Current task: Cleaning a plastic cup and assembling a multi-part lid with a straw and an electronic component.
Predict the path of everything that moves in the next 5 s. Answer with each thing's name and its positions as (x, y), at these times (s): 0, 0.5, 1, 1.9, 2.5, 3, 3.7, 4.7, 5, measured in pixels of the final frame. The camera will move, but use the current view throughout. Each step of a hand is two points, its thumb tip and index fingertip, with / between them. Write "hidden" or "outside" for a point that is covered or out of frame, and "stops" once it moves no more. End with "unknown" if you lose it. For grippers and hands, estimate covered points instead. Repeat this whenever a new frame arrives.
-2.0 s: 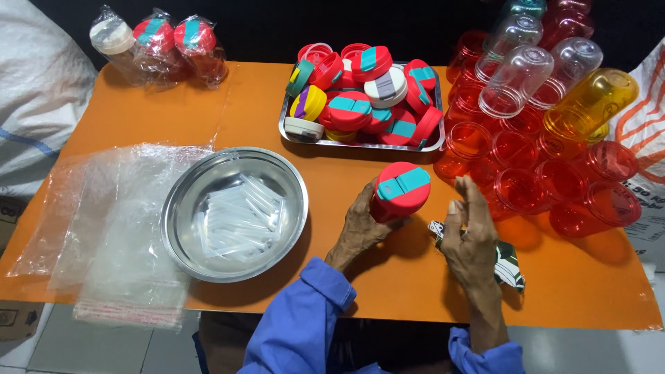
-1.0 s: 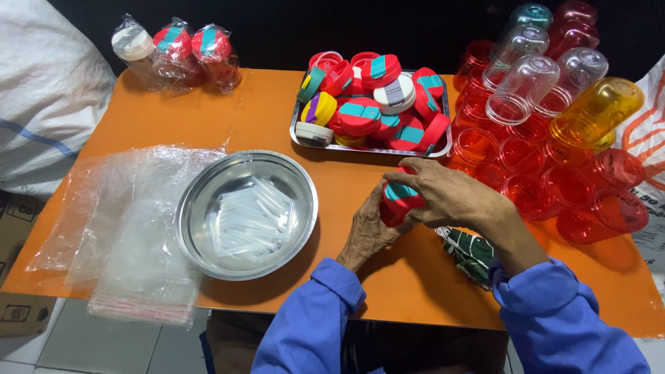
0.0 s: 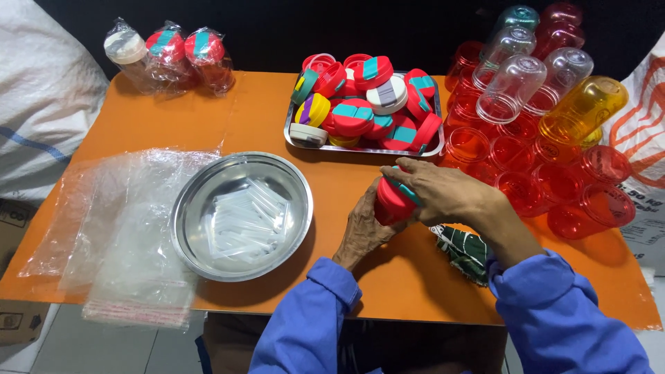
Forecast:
right hand: (411, 222)/(385, 168) (380, 213)/(404, 166) (404, 219)/(393, 165) (410, 220)/(384, 170) (392, 218)/(392, 168) (386, 216)/(398, 169) (391, 212)/(387, 167) (388, 217)/(390, 167) (399, 229)/(409, 152)

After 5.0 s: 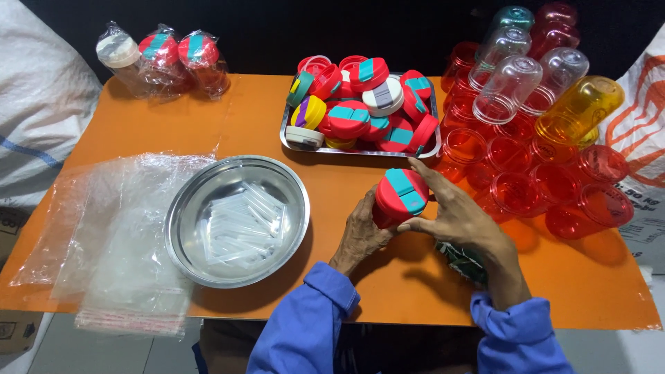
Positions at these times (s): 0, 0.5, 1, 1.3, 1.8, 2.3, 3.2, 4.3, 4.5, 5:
translucent red plastic cup: (386, 215) (386, 216) (390, 215) (396, 216) (402, 212) (403, 213) (391, 213) stops
left hand: (408, 224)/(384, 184) (404, 224)/(386, 181) (396, 219)/(380, 189) (389, 222)/(381, 189) (389, 221)/(383, 191) (394, 223)/(388, 185) (403, 224)/(385, 182) (398, 210)/(392, 186) (393, 214)/(388, 184) (387, 237)/(377, 186)
right hand: (397, 229)/(406, 151) (393, 230)/(406, 197) (393, 225)/(407, 202) (392, 220)/(412, 199) (397, 216)/(419, 189) (392, 216)/(425, 183) (391, 211)/(425, 164) (386, 213)/(427, 171) (379, 221)/(438, 172) (377, 222)/(422, 183)

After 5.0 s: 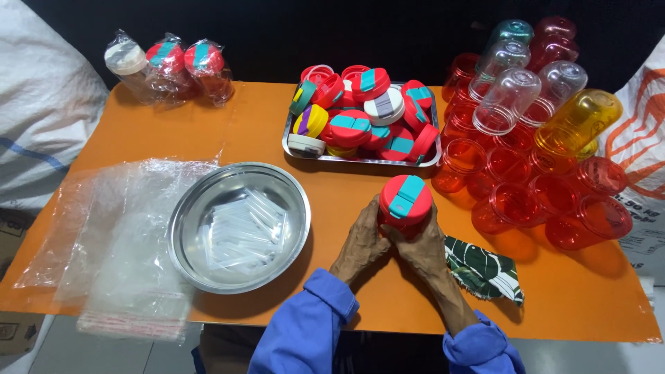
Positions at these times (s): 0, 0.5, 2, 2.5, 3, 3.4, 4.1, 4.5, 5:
translucent red plastic cup: (398, 223) (408, 218) (394, 209) stops
clear plastic bag: hidden hidden (105, 261) (105, 261) (118, 253) (120, 246) (101, 193) (93, 133) (149, 128)
left hand: (389, 245)/(380, 194) (402, 236)/(393, 193) (265, 300)/(267, 289) (118, 224)/(86, 206) (135, 228)/(119, 213) (146, 227)/(145, 222) (111, 195)/(115, 193) (111, 157)/(120, 151) (162, 146)/(173, 134)
right hand: (380, 230)/(425, 192) (393, 220)/(433, 192) (305, 256)/(309, 231) (135, 241)/(136, 221) (143, 242)/(151, 231) (148, 240)/(156, 233) (136, 203)/(135, 187) (212, 155)/(215, 146) (265, 170)/(252, 167)

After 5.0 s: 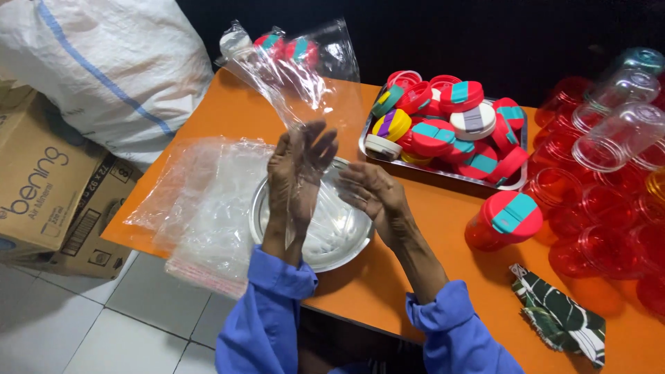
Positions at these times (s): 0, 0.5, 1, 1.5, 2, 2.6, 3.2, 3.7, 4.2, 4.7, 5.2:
clear plastic bag: (309, 119) (358, 194) (379, 219) (408, 104) (371, 212) (380, 226) (390, 262) (452, 245) (454, 236) (437, 231) (429, 246)
left hand: (295, 134)/(306, 124) (292, 153)/(328, 145) (348, 159)/(345, 142) (384, 112)/(409, 83) (385, 249)/(412, 238) (420, 289)/(419, 250) (431, 237)/(418, 170) (449, 215)/(431, 195) (457, 240)/(468, 210) (433, 205)/(445, 207) (426, 197)/(452, 205)
right hand: (370, 169)/(352, 163) (409, 215)/(408, 206) (424, 239)/(423, 231) (439, 229)/(421, 228) (455, 227)/(421, 232) (417, 241)/(417, 240) (451, 254)/(429, 249) (479, 228)/(462, 224) (480, 238)/(444, 213) (442, 233)/(426, 224) (436, 254)/(438, 206)

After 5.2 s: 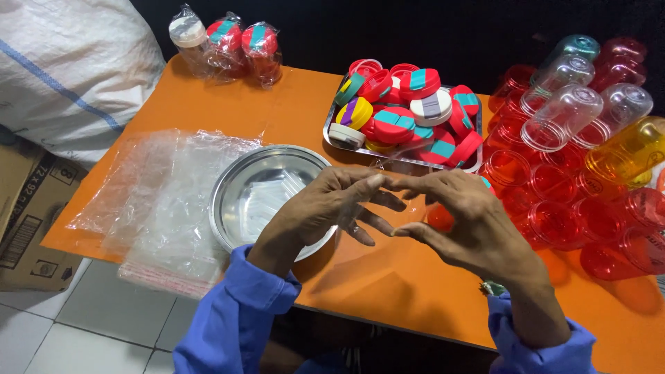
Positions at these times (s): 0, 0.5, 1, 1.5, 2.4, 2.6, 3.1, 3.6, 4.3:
clear plastic bag: (384, 223) (373, 244) (361, 246) (372, 246) (379, 244) (379, 246) (379, 237) (377, 228) (389, 230)
left hand: (381, 177)/(408, 186) (369, 183)/(382, 193) (367, 175)/(377, 184) (384, 194)/(357, 161) (370, 180)/(371, 171) (368, 174)/(369, 170) (388, 170)/(381, 170) (392, 180)/(378, 169) (386, 173)/(388, 172)
right hand: (396, 234)/(395, 186) (385, 216)/(384, 199) (385, 216)/(380, 208) (395, 216)/(382, 211) (391, 219)/(389, 220) (393, 214)/(393, 215) (375, 226)/(383, 208) (391, 205)/(393, 207) (444, 204)/(437, 185)

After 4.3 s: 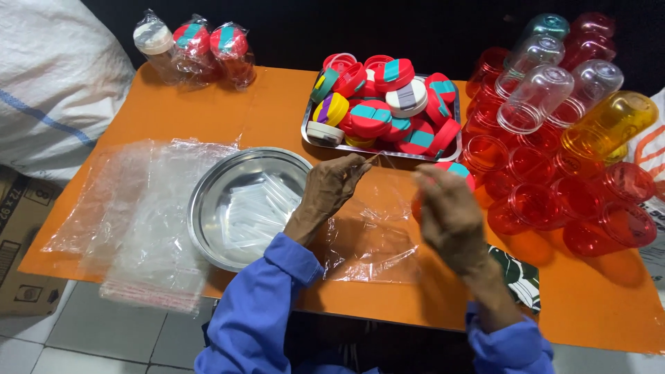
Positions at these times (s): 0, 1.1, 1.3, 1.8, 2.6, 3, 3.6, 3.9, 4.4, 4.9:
red lid with teal flip tab: (456, 172) (443, 190) (450, 189) (498, 160) (411, 188) (405, 185) (400, 179) (408, 172) (406, 173) (393, 184)
translucent red plastic cup: hidden (430, 209) (431, 208) (442, 171) (376, 197) (374, 202) (373, 208) (380, 203) (379, 204) (374, 207)
clear plastic bag: (372, 223) (375, 228) (374, 229) (372, 234) (364, 244) (363, 247) (368, 246) (368, 244) (373, 245) (373, 237)
left hand: (365, 166)/(366, 166) (364, 159)/(363, 173) (362, 158)/(359, 174) (365, 161)/(360, 176) (368, 159)/(378, 172) (369, 158)/(387, 172) (375, 155)/(384, 168) (388, 226)/(400, 164) (390, 224)/(396, 175) (387, 219)/(389, 169)
right hand: (422, 193)/(413, 174) (456, 220)/(435, 164) (454, 220)/(448, 165) (476, 209)/(493, 120) (401, 225)/(409, 153) (393, 225)/(402, 153) (384, 216)/(396, 150) (390, 210)/(404, 148) (389, 211)/(402, 150) (382, 224)/(390, 158)

